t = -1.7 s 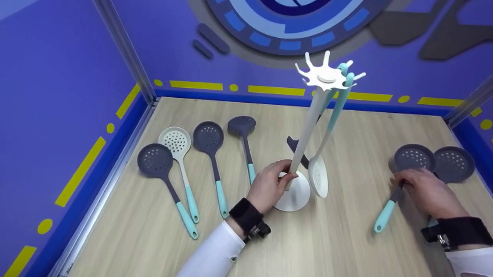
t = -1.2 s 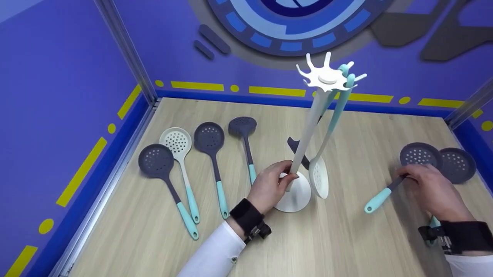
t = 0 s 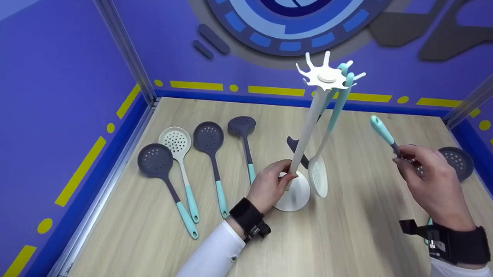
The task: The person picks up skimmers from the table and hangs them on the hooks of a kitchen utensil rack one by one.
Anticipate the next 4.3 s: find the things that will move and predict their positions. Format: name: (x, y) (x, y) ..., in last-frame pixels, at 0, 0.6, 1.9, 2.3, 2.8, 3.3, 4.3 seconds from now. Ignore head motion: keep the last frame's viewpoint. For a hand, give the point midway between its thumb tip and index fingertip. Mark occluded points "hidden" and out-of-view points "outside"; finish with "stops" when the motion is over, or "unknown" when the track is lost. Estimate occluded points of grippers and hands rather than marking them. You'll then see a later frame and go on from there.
dark gray skimmer with teal handle: (398, 152) (398, 142) (373, 149) (368, 150) (362, 151) (355, 153) (342, 156)
right hand: (398, 159) (395, 153) (372, 165) (368, 167) (363, 170) (355, 172) (339, 174)

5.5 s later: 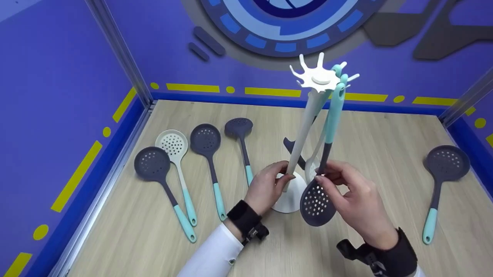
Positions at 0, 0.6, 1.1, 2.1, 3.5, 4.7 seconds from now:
dark gray skimmer with teal handle: (326, 155) (324, 153) (321, 151) (321, 150) (321, 150) (326, 143)

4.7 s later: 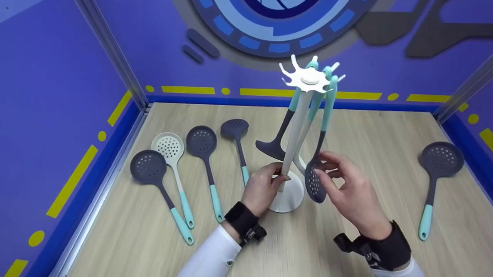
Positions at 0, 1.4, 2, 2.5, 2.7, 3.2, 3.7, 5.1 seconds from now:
dark gray skimmer with teal handle: (432, 184) (432, 184) (432, 184) (432, 184) (432, 184) (428, 184) (429, 184) (379, 165)
right hand: (321, 166) (344, 156) (377, 158) (403, 164) (416, 169) (428, 179) (435, 181) (390, 160)

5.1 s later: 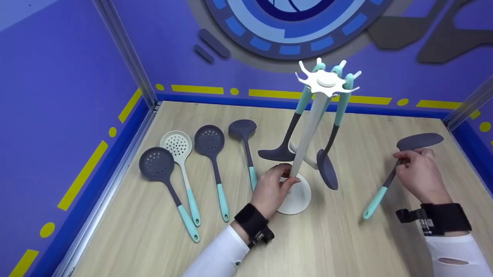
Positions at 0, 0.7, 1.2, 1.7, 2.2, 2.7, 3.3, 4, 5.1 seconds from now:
dark gray skimmer with teal handle: (397, 168) (389, 158) (396, 156) (401, 150) (416, 145) (407, 146) (398, 144) (384, 142) (372, 136)
right hand: (399, 165) (391, 159) (394, 158) (393, 151) (405, 140) (393, 149) (383, 151) (374, 152) (365, 148)

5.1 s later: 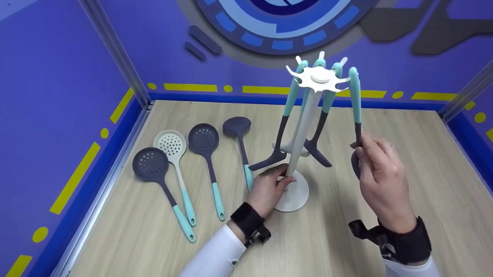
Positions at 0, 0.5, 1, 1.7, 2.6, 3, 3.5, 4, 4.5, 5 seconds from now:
dark gray skimmer with teal handle: (358, 132) (352, 133) (348, 134) (342, 138) (332, 138) stops
right hand: (359, 143) (350, 146) (349, 144) (341, 149) (330, 153) stops

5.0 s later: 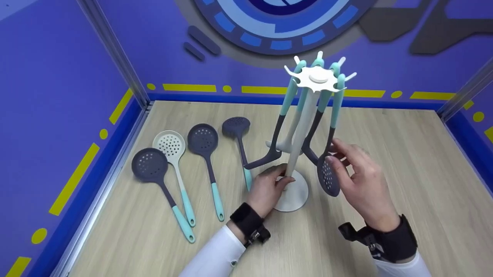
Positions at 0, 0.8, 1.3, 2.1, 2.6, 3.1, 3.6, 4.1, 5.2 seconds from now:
left hand: (295, 177) (295, 177) (293, 179) (264, 184) (202, 180) (174, 197) stops
right hand: (331, 153) (333, 152) (335, 152) (337, 150) stops

